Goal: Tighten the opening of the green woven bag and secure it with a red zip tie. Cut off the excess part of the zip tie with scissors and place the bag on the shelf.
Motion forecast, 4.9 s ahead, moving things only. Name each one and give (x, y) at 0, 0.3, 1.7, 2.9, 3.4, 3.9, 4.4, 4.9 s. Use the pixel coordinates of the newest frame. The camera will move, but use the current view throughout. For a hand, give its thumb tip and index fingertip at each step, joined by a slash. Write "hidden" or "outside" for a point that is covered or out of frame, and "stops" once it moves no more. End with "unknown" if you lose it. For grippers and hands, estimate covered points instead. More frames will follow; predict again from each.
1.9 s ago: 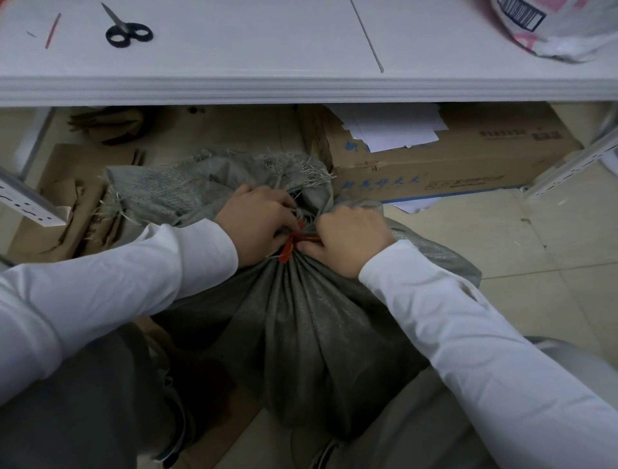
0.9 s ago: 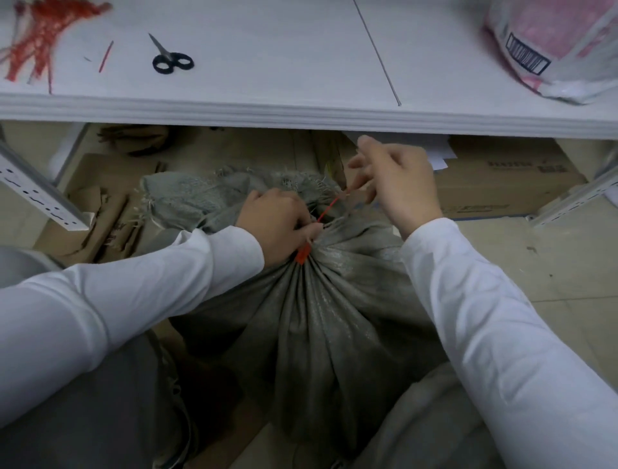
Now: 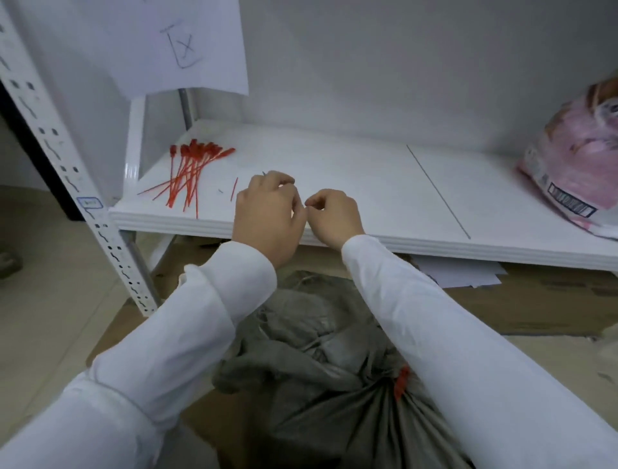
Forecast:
red zip tie: (401, 382) (401, 382) (401, 382) hidden (402, 375) (403, 379) (405, 376) (411, 373)
black-handled scissors: (282, 191) (285, 190) (313, 192) (483, 332) (488, 382) (448, 384) (431, 372) (433, 370)
left hand: (297, 198)/(294, 200) (262, 180)/(263, 181) (298, 205)/(301, 203) (442, 381)/(435, 379) (432, 346)/(418, 346) (434, 346)/(426, 349) (438, 339)/(425, 340) (447, 336)/(438, 338)
right hand: (308, 206)/(303, 205) (274, 208)/(275, 213) (306, 215)/(316, 217) (480, 355)/(500, 367) (496, 416)/(516, 406) (457, 398)/(467, 383) (442, 386)/(444, 369) (445, 381)/(447, 355)

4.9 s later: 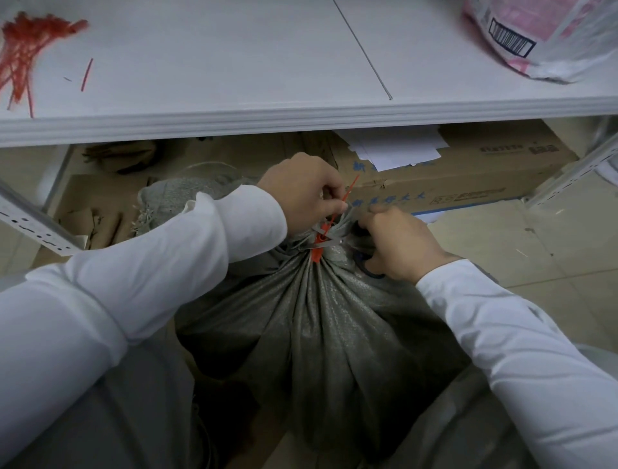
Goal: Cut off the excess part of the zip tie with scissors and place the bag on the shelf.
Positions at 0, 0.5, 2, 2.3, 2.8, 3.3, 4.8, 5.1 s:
left hand: (348, 204)/(338, 207) (349, 198)/(338, 204) (351, 214)/(345, 215) (349, 206)/(343, 207) (350, 205)/(340, 208) (346, 200)/(338, 204) (341, 183)/(331, 190) (338, 152)/(335, 161)
right hand: (358, 252)/(361, 227) (362, 245)/(363, 217) (356, 241)/(351, 217) (357, 239)/(362, 223) (348, 247)/(363, 234) (353, 245)/(378, 237) (356, 241)/(388, 235) (351, 246)/(382, 239)

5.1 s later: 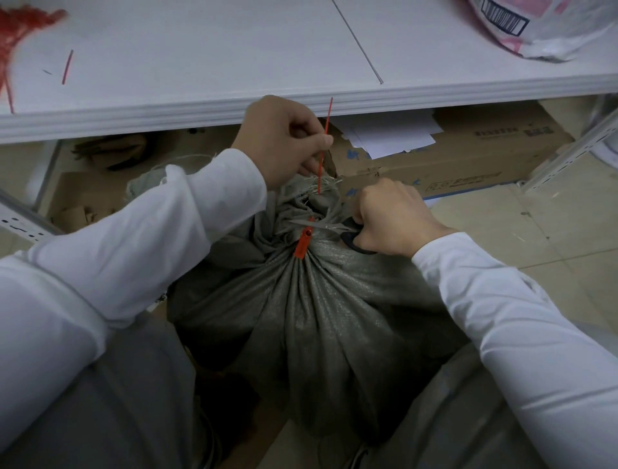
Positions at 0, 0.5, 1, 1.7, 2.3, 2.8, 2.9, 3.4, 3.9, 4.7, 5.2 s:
green woven bag: (309, 305) (309, 305) (309, 305) (309, 305) (309, 305) (309, 305) (309, 305) (309, 305) (309, 305) (296, 318) (296, 313)
red zip tie: (303, 243) (303, 243) (303, 243) (303, 243) (303, 243) (303, 243) (303, 243) (303, 243) (303, 243) (303, 243) (312, 267)
black-handled scissors: (344, 229) (377, 194) (312, 141) (125, 76) (112, 66) (109, 66) (110, 65) (117, 74) stops
red zip tie tail piece: (325, 143) (295, 123) (179, 70) (25, 45) hidden hidden hidden hidden (63, 68) stops
left hand: (327, 139)/(324, 147) (296, 113)/(292, 120) (165, 57)/(175, 65) (10, 61)/(29, 53) (23, 58)/(30, 55) (75, 69)/(46, 56) (80, 67)/(52, 55) (77, 57)/(67, 42) (108, 48)/(96, 30) (266, 272)/(269, 198) (269, 232)/(280, 210)
right hand: (344, 234)/(375, 226) (362, 215)/(392, 200) (281, 156)/(340, 169) (82, 75)/(128, 78) (89, 68)/(112, 62) (104, 68)/(109, 61) (105, 69)/(109, 62) (105, 81)/(113, 73) (145, 58)/(159, 63) (288, 253)/(284, 216) (325, 250)/(304, 209)

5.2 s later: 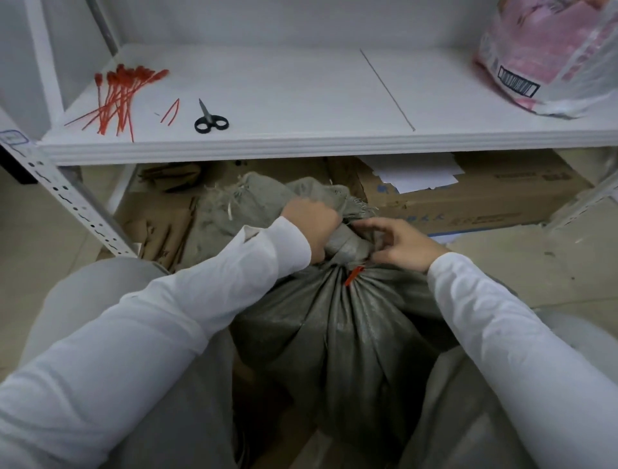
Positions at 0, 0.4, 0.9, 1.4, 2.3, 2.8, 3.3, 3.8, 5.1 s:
green woven bag: (338, 314) (341, 319) (351, 319) (357, 318) (442, 298) (617, 192) outside (536, 57) (531, 56)
red zip tie: (353, 276) (348, 278) (357, 279) (361, 270) (457, 248) outside outside outside outside
left hand: (321, 242)/(330, 226) (323, 243)/(337, 214) (319, 266)/(322, 229) (323, 289)/(339, 215) (443, 319)/(385, 196) outside outside outside outside
right hand: (366, 261)/(349, 226) (364, 297)/(356, 245) (376, 271)/(372, 253) (381, 259)/(375, 253) (484, 220)/(485, 209) outside outside outside (534, 157)/outside

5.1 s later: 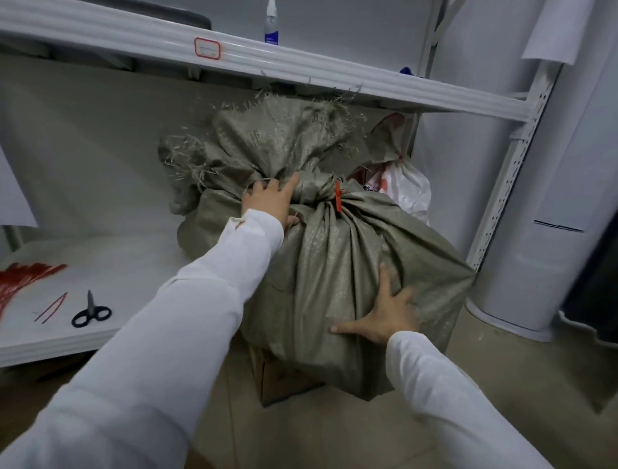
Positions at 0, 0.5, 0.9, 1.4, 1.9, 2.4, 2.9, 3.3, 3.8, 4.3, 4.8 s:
green woven bag: (328, 256) (315, 255) (313, 243) (312, 236) (300, 229) (291, 231) (287, 234) (290, 231) stops
red zip tie: (338, 197) (317, 183) (309, 172) (311, 170) (288, 160) (286, 160) (278, 158) (287, 157) (293, 158) stops
left hand: (296, 215)/(294, 169) (288, 228)/(280, 177) (292, 330)/(316, 261) (296, 293)/(298, 247) (261, 258)/(264, 223) (270, 265)/(268, 218) (293, 294)/(297, 238) (285, 303)/(291, 238) (289, 294)/(283, 230) (308, 318)/(319, 259) (302, 298)/(293, 248)
right hand: (331, 330)/(386, 261) (299, 341)/(328, 256) (291, 315)/(327, 243) (316, 298)/(352, 239) (328, 301)/(358, 250) (324, 299)/(343, 259) (304, 326)/(312, 277) (305, 314)/(314, 272) (306, 298)/(311, 257) (307, 310)/(330, 262) (322, 315)/(357, 267)

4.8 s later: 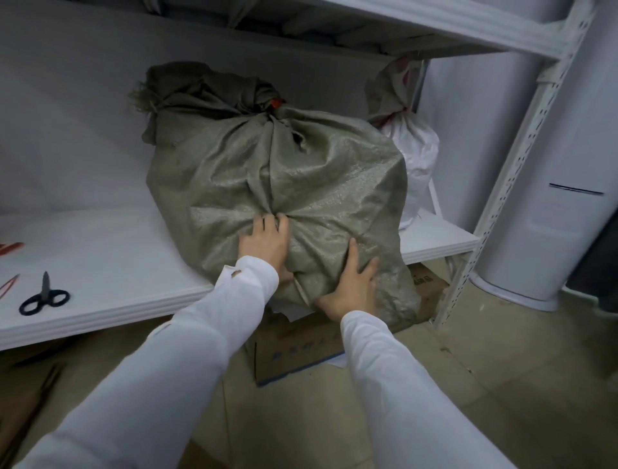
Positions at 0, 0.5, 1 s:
left hand: (292, 275)/(279, 216) (283, 269)/(270, 214) (279, 288)/(281, 238)
right hand: (315, 294)/(356, 237) (301, 294)/(340, 235) (296, 297)/(331, 243)

